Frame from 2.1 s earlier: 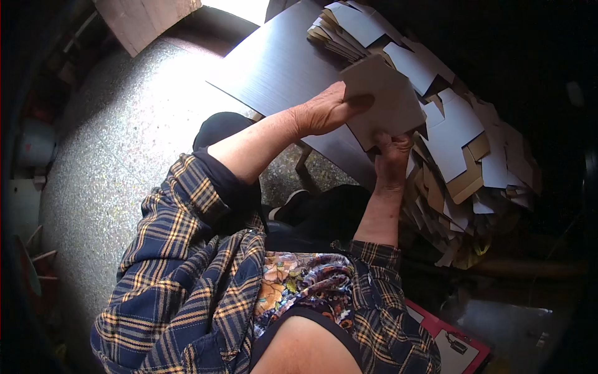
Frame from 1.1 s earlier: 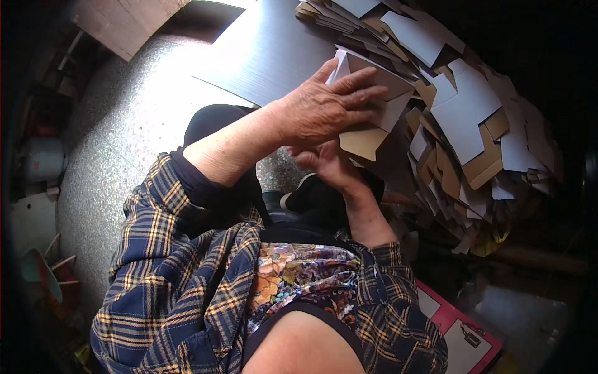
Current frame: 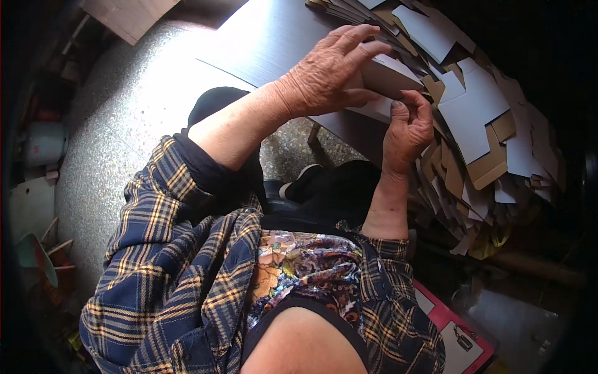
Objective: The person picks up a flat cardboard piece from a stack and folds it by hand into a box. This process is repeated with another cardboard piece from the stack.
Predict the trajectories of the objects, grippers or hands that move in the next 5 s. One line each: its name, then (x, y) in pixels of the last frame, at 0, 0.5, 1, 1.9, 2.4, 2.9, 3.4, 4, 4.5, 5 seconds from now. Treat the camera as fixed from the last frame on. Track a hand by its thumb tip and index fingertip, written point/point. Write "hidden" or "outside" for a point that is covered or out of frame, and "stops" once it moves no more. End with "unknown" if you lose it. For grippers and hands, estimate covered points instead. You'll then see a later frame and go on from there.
white cardboard box: (383, 84) (382, 82) (380, 81) (373, 83) (371, 81) (376, 83) (377, 82) (378, 86) (362, 92) (384, 81)
left hand: (370, 90)/(385, 44) (362, 108)/(379, 40) (367, 104)/(378, 38) (376, 67)/(373, 50) (380, 69)/(365, 48) (382, 77)/(368, 51) (381, 81)/(375, 58) (371, 63)/(356, 39) (366, 75)/(354, 63) (349, 101)/(359, 40)
right hand: (396, 98)/(403, 92) (393, 97)/(396, 97) (378, 118)/(387, 95) (375, 108)/(375, 96) (375, 107)/(371, 100) (371, 108)/(370, 105) (365, 102)/(365, 93) (426, 101)/(415, 90) (401, 114)/(398, 98) (367, 116)/(420, 87)

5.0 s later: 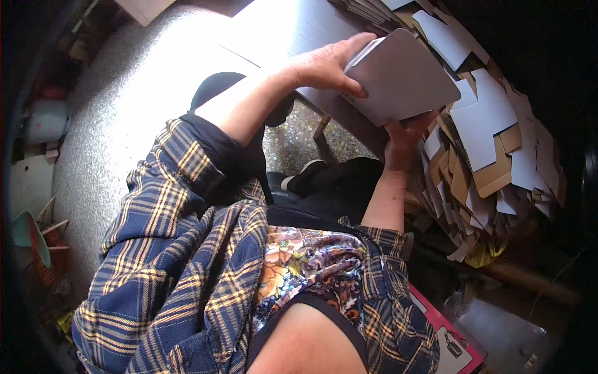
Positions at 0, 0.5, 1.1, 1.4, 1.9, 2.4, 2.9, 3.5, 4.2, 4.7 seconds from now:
white cardboard box: (397, 79) (385, 73) (376, 83) (405, 76) (383, 62) (387, 42) (383, 53) (381, 60) (420, 61) (398, 58)
left hand: (361, 96)/(375, 36) (354, 82)/(365, 53) (351, 20)/(353, 9) (361, 27)/(351, 16) (365, 59)/(357, 16) (355, 46)/outside (348, 29)/outside (354, 42)/(363, 22) (380, 102)/(396, 16) (381, 50)/(380, 38)
right hand: (378, 112)/(433, 89) (360, 99)/(401, 71) (359, 112)/(413, 85) (368, 99)/(420, 93) (327, 114)/(371, 83) (382, 62)/(409, 47) (361, 88)/(409, 53) (354, 96)/(397, 67) (405, 113)/(433, 81) (443, 108)/(434, 71)

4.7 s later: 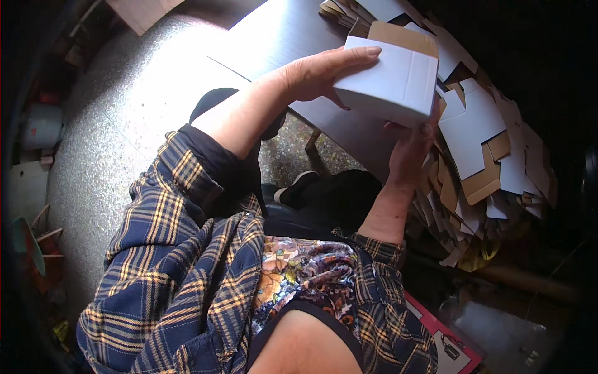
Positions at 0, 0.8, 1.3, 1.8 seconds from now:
white cardboard box: (391, 77) (394, 88) (399, 65) (384, 69)
left hand: (374, 70)/(374, 56) (377, 38)/(388, 72) (389, 67)/(389, 62) (379, 84)/(359, 36)
right hand: (433, 126)/(426, 87) (434, 122)/(440, 102) (414, 111)/(433, 96) (396, 109)/(391, 94)

